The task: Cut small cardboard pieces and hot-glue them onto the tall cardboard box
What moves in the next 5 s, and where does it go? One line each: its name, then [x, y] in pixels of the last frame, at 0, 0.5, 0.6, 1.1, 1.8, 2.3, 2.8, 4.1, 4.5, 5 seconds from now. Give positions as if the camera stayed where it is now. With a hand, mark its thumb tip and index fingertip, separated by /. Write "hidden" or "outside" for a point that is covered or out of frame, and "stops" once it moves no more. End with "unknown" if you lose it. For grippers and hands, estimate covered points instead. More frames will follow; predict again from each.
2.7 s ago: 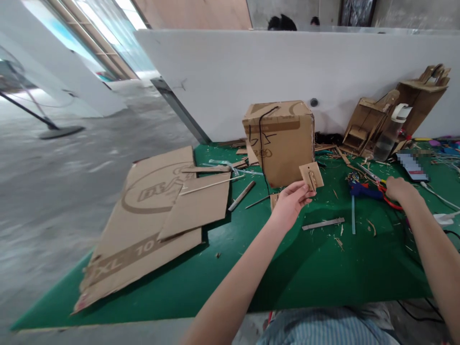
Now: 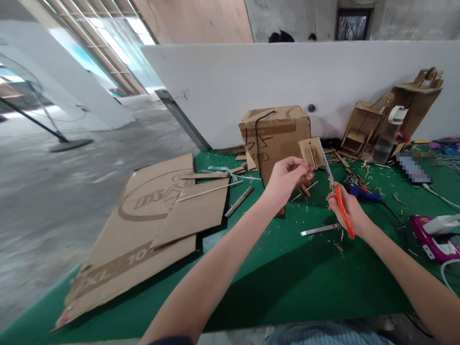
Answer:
right hand: [327, 198]/[327, 190] [327, 201]/[328, 190] [326, 204]/[327, 188] [326, 203]/[328, 190] [327, 199]/[331, 189] [328, 202]/[331, 198] [331, 189]/[336, 195] [330, 197]/[331, 195] stops

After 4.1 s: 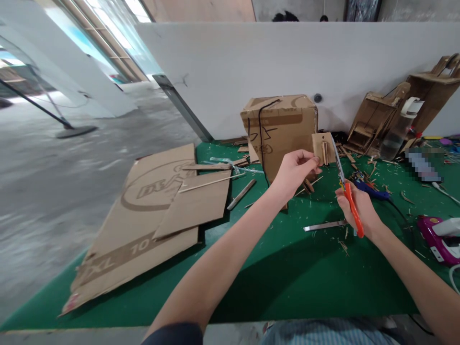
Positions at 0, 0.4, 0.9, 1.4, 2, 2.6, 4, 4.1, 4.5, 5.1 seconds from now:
small cardboard piece with a hole: [323, 149] [322, 149] [318, 144] [318, 145] [319, 147] [321, 150] [327, 154] [327, 154] [324, 150] [317, 140]

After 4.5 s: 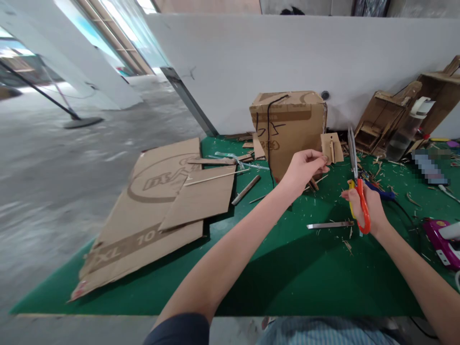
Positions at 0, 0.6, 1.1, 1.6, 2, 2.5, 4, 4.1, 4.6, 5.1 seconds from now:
small cardboard piece with a hole: [332, 148] [326, 138] [325, 139] [323, 141] [328, 144] [332, 144] [332, 139] stops
orange and yellow scissors: [357, 181] [355, 183] [360, 181] [349, 186] [349, 186] [352, 185] stops
left hand: [326, 158]/[325, 160] [324, 149]/[320, 152] [320, 151]/[316, 154] [318, 155]/[314, 157] [325, 159]/[319, 162] [333, 154]/[324, 158] [331, 154]/[325, 144] stops
right hand: [347, 189]/[346, 190] [344, 194]/[345, 182] [349, 192]/[351, 179] [338, 196]/[347, 179] [338, 195]/[346, 182] [341, 194]/[349, 180] [344, 197]/[349, 180] [343, 197]/[349, 180] [342, 197]/[348, 180] [345, 194]/[350, 183]

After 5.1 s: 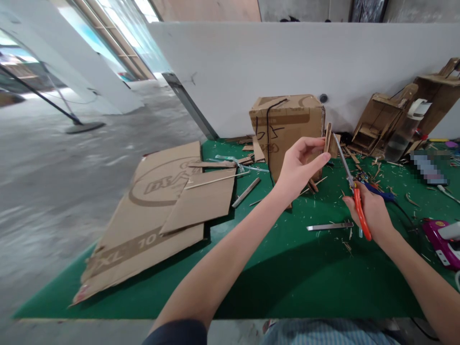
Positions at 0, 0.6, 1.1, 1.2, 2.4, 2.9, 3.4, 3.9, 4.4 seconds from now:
small cardboard piece with a hole: [331, 141] [330, 142] [324, 139] [323, 139] [331, 139] [334, 151] [341, 155] [336, 149] [337, 151]
orange and yellow scissors: [354, 188] [362, 186] [365, 181] [365, 181] [360, 187] [356, 189] stops
left hand: [329, 155]/[324, 146] [329, 155]/[323, 146] [323, 151]/[317, 140] [322, 150]/[316, 139] [331, 159]/[319, 146] [340, 171]/[330, 157] [342, 177]/[339, 161] [330, 167]/[335, 155] [332, 168]/[335, 159]
right hand: [344, 195]/[349, 184] [352, 191]/[353, 189] [352, 190]/[352, 186] [353, 190]/[353, 183] [348, 196]/[350, 183] [345, 198]/[345, 183] [346, 195]/[346, 191] [345, 195]/[346, 194] [345, 195]/[344, 191]

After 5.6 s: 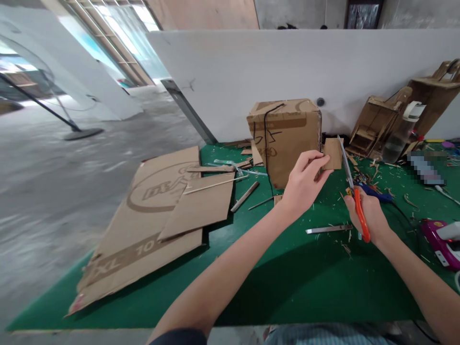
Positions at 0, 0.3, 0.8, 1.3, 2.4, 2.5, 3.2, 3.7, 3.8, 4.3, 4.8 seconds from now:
small cardboard piece with a hole: [333, 153] [334, 153] [337, 156] [336, 155] [334, 192] [334, 193] [328, 193] [316, 181] [317, 177] [327, 162] [328, 163]
orange and yellow scissors: [354, 189] [354, 189] [359, 190] [361, 185] [365, 183] [363, 184] [358, 186] [348, 197] [347, 197] [354, 191] [354, 190]
left hand: [328, 169]/[330, 161] [328, 169]/[331, 161] [332, 173]/[336, 164] [329, 170]/[332, 159] [323, 188]/[324, 193] [324, 189]/[324, 194] [322, 193]/[318, 183] [310, 179]/[305, 171] [310, 175]/[304, 166] [323, 158]/[316, 155] [325, 158]/[319, 155]
right hand: [346, 195]/[346, 195] [341, 205]/[343, 193] [350, 193]/[349, 199] [350, 193]/[347, 188] [346, 189]/[349, 181] [345, 191]/[348, 182] [346, 194]/[346, 188] [340, 212]/[340, 192] [341, 211]/[340, 192] [347, 198]/[346, 197] [348, 197]/[347, 193]

